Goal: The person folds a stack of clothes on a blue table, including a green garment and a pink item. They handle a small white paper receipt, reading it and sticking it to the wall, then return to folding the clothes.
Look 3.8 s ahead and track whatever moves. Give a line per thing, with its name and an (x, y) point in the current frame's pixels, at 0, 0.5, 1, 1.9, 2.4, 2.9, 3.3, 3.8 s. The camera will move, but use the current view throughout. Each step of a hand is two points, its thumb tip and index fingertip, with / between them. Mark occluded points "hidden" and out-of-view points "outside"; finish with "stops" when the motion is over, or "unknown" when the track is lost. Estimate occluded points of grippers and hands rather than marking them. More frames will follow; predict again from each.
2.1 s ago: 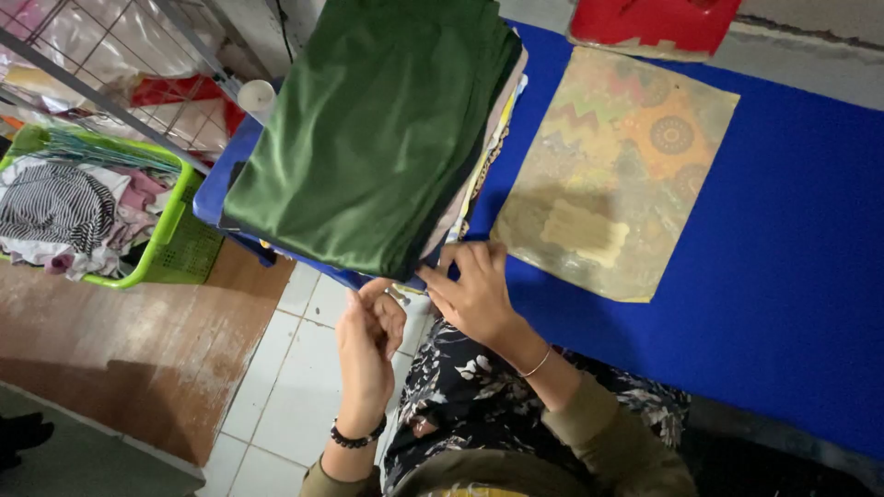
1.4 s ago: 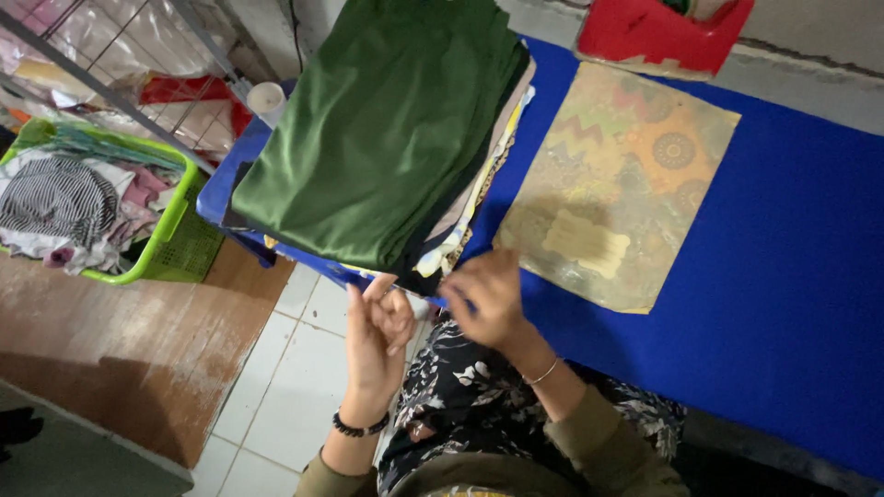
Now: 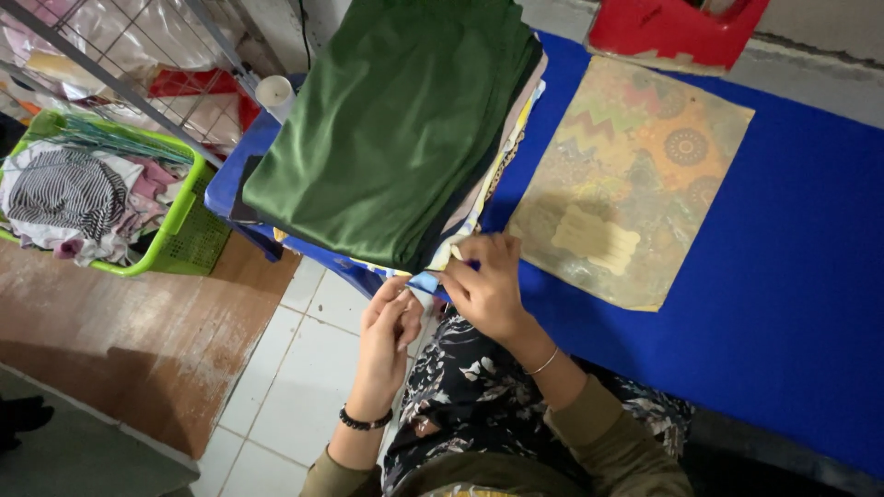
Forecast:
left hand: (405, 292)/(417, 279) (388, 290)/(408, 276) (407, 301)/(412, 293) (392, 291)/(406, 280) (411, 304)/(415, 291) (404, 292)/(412, 287) (420, 302)/(433, 293) (416, 293)/(417, 292)
right hand: (435, 274)/(441, 265) (431, 294)/(424, 274) (444, 273)/(450, 274) (433, 291)/(429, 279) (442, 278)/(448, 273) (449, 277)/(455, 274) (449, 278)/(458, 280) (472, 260)/(473, 251)

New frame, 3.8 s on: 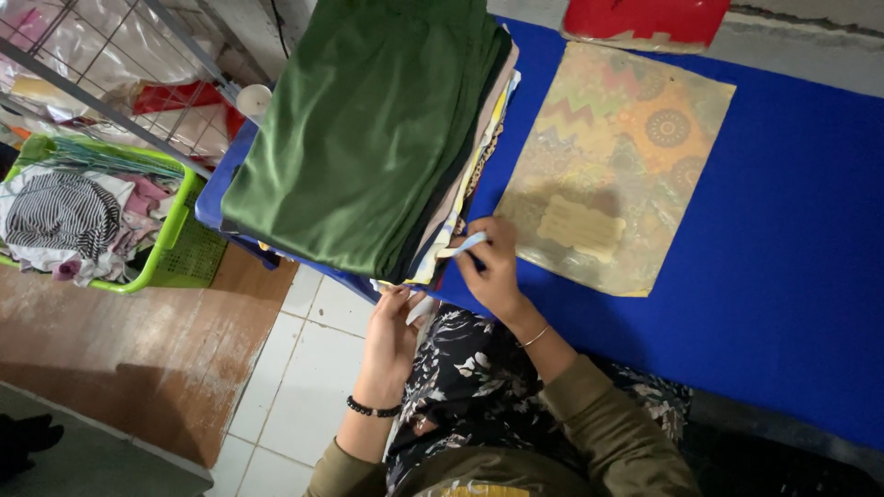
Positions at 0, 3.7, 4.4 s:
left hand: (404, 291)/(405, 290) (631, 330)/(640, 301) (850, 250)/(875, 197)
right hand: (456, 254)/(456, 246) outside outside

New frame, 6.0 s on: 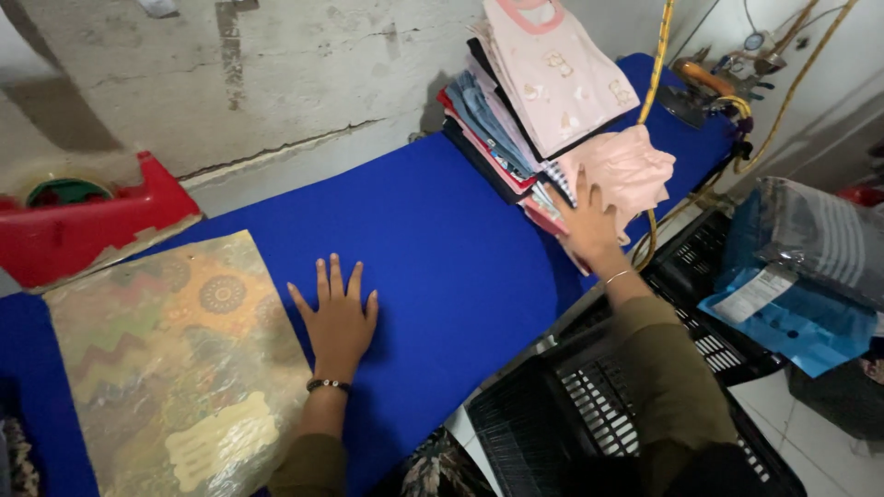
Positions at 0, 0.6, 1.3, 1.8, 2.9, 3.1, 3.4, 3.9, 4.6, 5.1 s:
left hand: (372, 293)/(355, 263) (370, 292)/(354, 262) (364, 279)/(345, 246) (363, 276)/(345, 244) stops
right hand: (558, 240)/(546, 186) (568, 236)/(554, 179) (561, 169)/(553, 163) (580, 137)/(572, 131) (608, 129)/(609, 136) (604, 129)/(611, 147) (614, 124)/(594, 133) (592, 130)/(567, 148) (596, 121)/(576, 137) (593, 127)/(569, 150)

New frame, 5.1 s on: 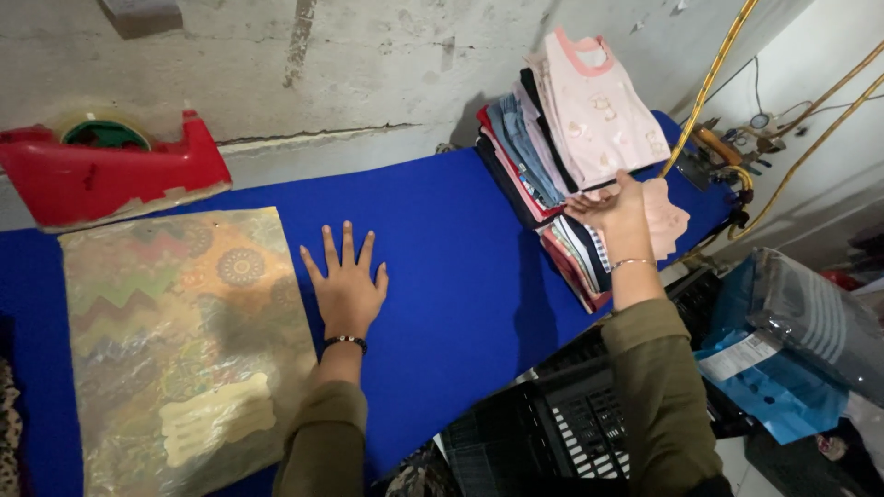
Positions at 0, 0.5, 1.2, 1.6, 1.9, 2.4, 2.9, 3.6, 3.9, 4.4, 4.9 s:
right hand: (620, 170)/(592, 187) (631, 163)/(601, 181) (619, 178)/(608, 191) (612, 180)/(604, 185) (610, 181)/(603, 187) (614, 181)/(601, 185) (613, 179)/(598, 180) (606, 194)/(596, 188) (544, 237)/(545, 231) (563, 216)/(558, 214) (567, 218)/(552, 212)

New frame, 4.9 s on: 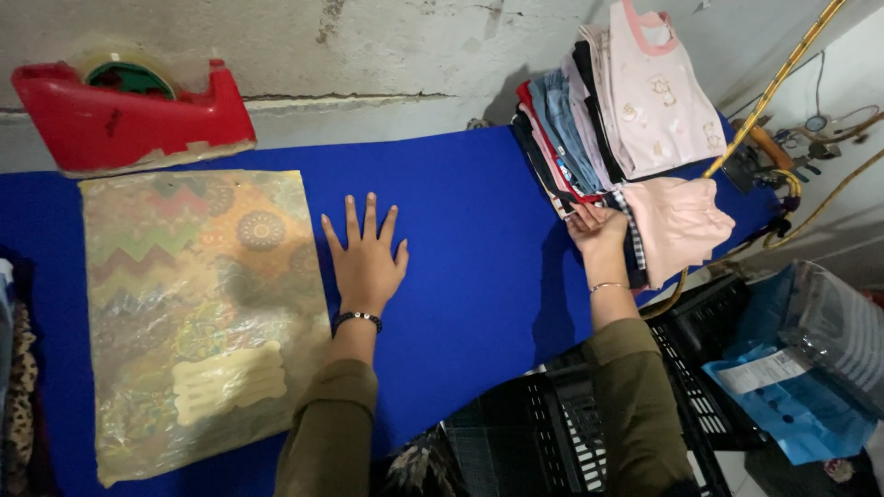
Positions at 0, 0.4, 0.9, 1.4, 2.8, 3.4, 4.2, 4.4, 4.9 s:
left hand: (402, 240)/(393, 207) (400, 242)/(390, 209) (398, 242)/(388, 209) (398, 241)/(389, 208) (400, 241)/(391, 207) (403, 242)/(395, 209) (409, 241)/(398, 207) (408, 240)/(399, 207) (373, 202)/(329, 166)
right hand: (598, 208)/(583, 200) (598, 217)/(593, 207) (554, 227)/(563, 216) (550, 228)/(574, 213) (549, 229)/(573, 216) (543, 237)/(574, 215) (546, 229)/(551, 214) (539, 225)/(552, 208) (559, 235)/(546, 231)

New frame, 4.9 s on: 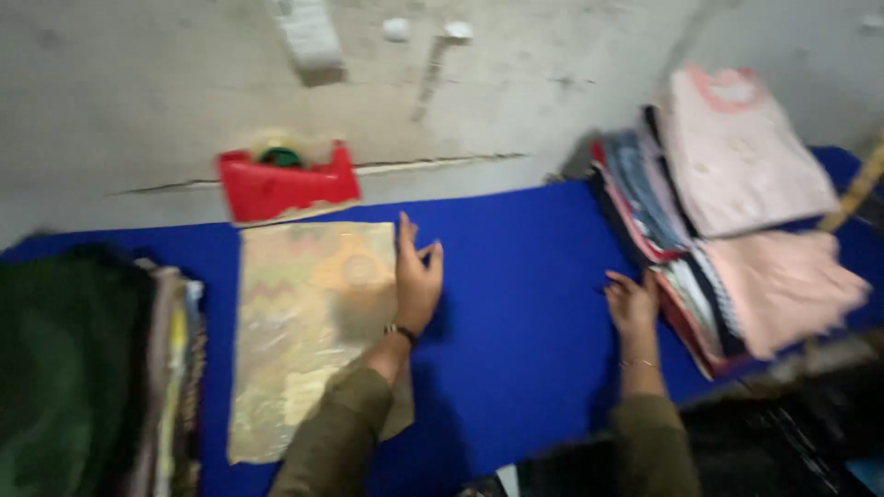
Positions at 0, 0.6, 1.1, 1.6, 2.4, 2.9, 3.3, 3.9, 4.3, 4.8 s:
white paper receipt: (309, 28) (252, 30) (214, 26) (214, 26) (214, 26) (214, 26) (214, 26) (214, 26) (235, 0) (270, 44)
left hand: (440, 245)/(403, 215) (318, 118)/(273, 81) (297, 126)/(297, 137) (332, 264)/(313, 233) (322, 241)/(308, 227) (301, 117)/(263, 106) (291, 83)/(238, 81) outside (164, 27)/(249, 39) (299, 133)/(293, 92)
right hand: (645, 273)/(631, 268) (626, 272)/(650, 258) (617, 271)/(639, 255) (550, 285)/(559, 236) (456, 274)/(475, 256) (447, 280)/(468, 258) (454, 280)/(475, 259) stops

